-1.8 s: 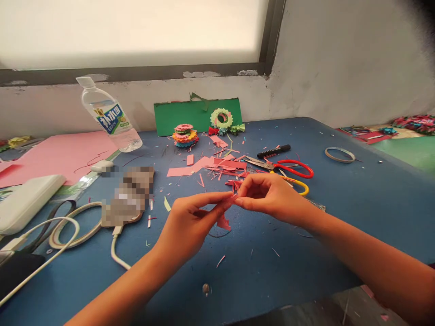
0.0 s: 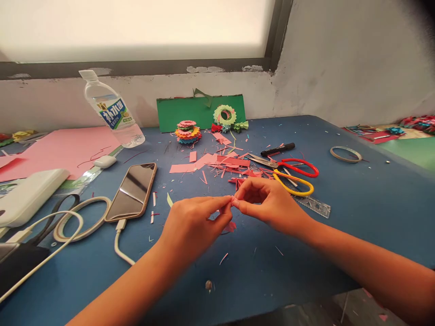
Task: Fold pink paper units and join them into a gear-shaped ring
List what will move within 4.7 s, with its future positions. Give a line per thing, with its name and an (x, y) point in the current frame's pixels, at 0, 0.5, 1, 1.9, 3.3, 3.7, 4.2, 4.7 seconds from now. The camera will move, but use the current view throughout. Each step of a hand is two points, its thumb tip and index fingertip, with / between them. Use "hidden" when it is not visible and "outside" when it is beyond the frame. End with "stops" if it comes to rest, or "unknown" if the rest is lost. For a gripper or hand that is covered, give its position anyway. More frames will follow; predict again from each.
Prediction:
partial ring of pink paper units: (228, 218) (229, 213) (225, 212) (226, 211) (235, 206) (235, 206) (225, 213) (227, 212)
folded pink paper unit: (233, 200) (233, 198) (234, 194) (232, 193) (244, 216) (242, 214) (235, 223) (237, 221)
left hand: (229, 207)/(235, 204) (228, 207)/(235, 207) (228, 205)/(236, 197) (229, 205)/(237, 199) (230, 221)/(241, 221) (230, 216)/(240, 219) (235, 227)/(232, 222) (232, 220)/(234, 222)
right hand: (234, 206)/(239, 204) (234, 207)/(239, 204) (233, 200)/(239, 197) (233, 199)/(237, 194) (254, 222)/(242, 228) (250, 212)/(240, 219) (249, 223)/(238, 225) (250, 223)/(242, 223)

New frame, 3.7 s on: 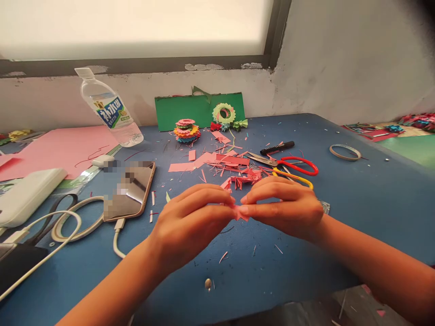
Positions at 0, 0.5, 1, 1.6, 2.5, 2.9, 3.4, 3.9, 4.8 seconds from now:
partial ring of pink paper units: (234, 205) (225, 211) (227, 210) (224, 214) (223, 210) (223, 210) (225, 213) (225, 211) (228, 216)
folded pink paper unit: (241, 213) (234, 222) (236, 219) (235, 217) (233, 214) (235, 215) (237, 219) (235, 210) (235, 206)
left hand: (229, 214)/(240, 218) (235, 226)/(231, 221) (231, 219)/(233, 221) (230, 224)/(234, 227) (231, 223)/(233, 224) (235, 224)/(232, 217) (235, 223)/(233, 222) (234, 214)/(233, 214) (237, 206)/(238, 213)
right hand: (249, 210)/(239, 217) (249, 222)/(237, 224) (249, 221)/(241, 221) (247, 222)/(239, 225) (242, 218)/(234, 221) (243, 212)/(234, 213) (250, 217)/(239, 220) (240, 212)/(232, 208) (249, 170)/(252, 184)

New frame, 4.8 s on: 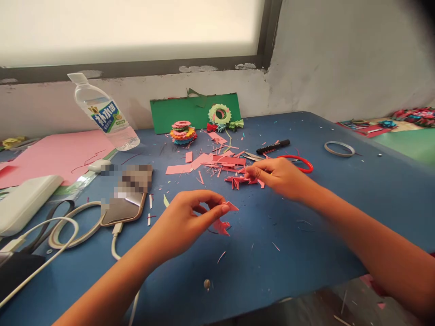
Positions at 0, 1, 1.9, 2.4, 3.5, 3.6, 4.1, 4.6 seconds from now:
partial ring of pink paper units: (224, 216) (226, 213) (224, 214) (224, 213) (225, 205) (225, 206) (228, 206) (231, 207)
folded pink paper unit: (259, 181) (261, 181) (267, 195) (256, 180) (232, 206) (231, 205) (232, 193) (233, 193)
left hand: (233, 206)/(234, 213) (232, 202)/(233, 205) (232, 202)/(234, 209) (232, 201)/(234, 206) (231, 202)/(230, 208) (231, 202)/(229, 209) (229, 201)/(232, 195) (232, 203)/(236, 198)
right hand: (244, 170)/(248, 184) (270, 187)/(263, 188) (267, 186)/(254, 192) (267, 174)/(251, 176) (233, 201)/(231, 201) (232, 205)/(230, 203) (232, 200)/(234, 203) (234, 198)/(234, 201)

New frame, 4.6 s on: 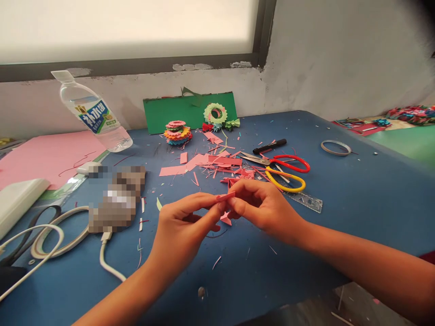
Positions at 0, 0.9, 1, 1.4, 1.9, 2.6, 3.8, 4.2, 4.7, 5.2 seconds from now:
partial ring of pink paper units: (224, 212) (223, 216) (223, 216) (222, 216) (227, 207) (227, 207) (229, 221) (215, 197) (213, 207) (216, 211)
folded pink paper unit: (227, 197) (225, 201) (223, 202) (226, 207) (221, 232) (227, 199) (227, 192) (230, 185) (226, 194) (226, 198)
left hand: (226, 207)/(230, 202) (226, 206)/(228, 210) (224, 206)/(229, 213) (223, 208)/(227, 212) (223, 225)/(226, 222) (221, 202)/(220, 204) (233, 215)/(235, 210) (222, 195)/(222, 186) (225, 202)/(222, 194) (225, 207)/(224, 201)
right hand: (228, 202)/(228, 205) (226, 205)/(226, 209) (226, 210)/(224, 208) (230, 224)/(224, 209) (232, 239)/(225, 231) (225, 210)/(218, 195) (227, 196)/(230, 191) (231, 189)/(234, 184) (225, 202)/(230, 197) (225, 205)/(233, 198)

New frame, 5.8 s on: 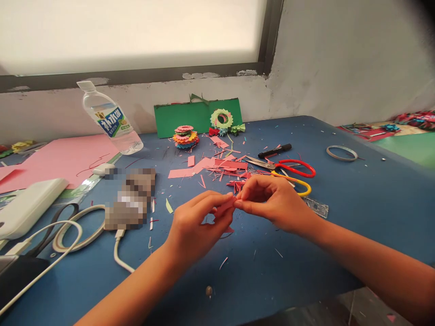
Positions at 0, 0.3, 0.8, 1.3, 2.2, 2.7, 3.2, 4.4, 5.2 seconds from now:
partial ring of pink paper units: (225, 212) (225, 212) (227, 216) (225, 215) (228, 204) (230, 209) (226, 209) (223, 217) (222, 213)
folded pink paper unit: (236, 198) (236, 199) (236, 203) (236, 205) (236, 210) (238, 219) (234, 220) (232, 227) (233, 225)
left hand: (231, 211)/(235, 201) (231, 211)/(236, 201) (232, 215)/(238, 205) (229, 214)/(239, 206) (230, 210)/(236, 214) (224, 221)/(238, 228) (226, 224)/(238, 230) (226, 226)/(230, 235) (228, 225)/(232, 230)
right hand: (234, 206)/(243, 203) (234, 207)/(244, 204) (237, 212)/(244, 206) (237, 215)/(242, 195) (241, 213)/(234, 207) (249, 225)/(242, 219) (244, 222)/(237, 221) (246, 230)/(238, 232) (242, 224)/(237, 229)

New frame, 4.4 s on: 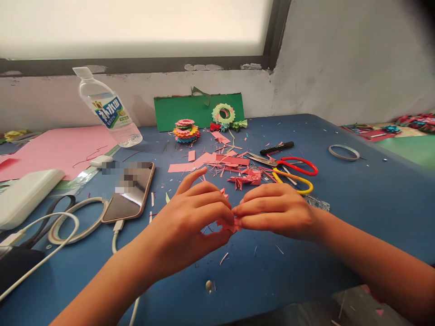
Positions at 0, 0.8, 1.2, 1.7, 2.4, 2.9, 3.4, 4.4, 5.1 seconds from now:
partial ring of pink paper units: (228, 212) (227, 208) (226, 206) (225, 201) (223, 194) (224, 197) (229, 202) (216, 208) (216, 204)
folded pink paper unit: (236, 223) (237, 221) (236, 219) (234, 220) (240, 206) (239, 209) (239, 204) (240, 208) (237, 204)
left hand: (229, 221)/(233, 230) (231, 220)/(236, 225) (232, 217)/(233, 223) (234, 215)/(234, 222) (224, 215)/(230, 222) (224, 216)/(234, 226) (227, 217)/(234, 222) (242, 218)/(236, 226) (241, 209)/(237, 215)
right hand: (251, 226)/(241, 227) (245, 219)/(241, 225) (246, 217)/(239, 221) (244, 216)/(234, 217) (237, 214)/(239, 206) (239, 214)/(243, 206) (243, 211)/(245, 202) (241, 222)/(247, 201) (241, 210)/(235, 194)

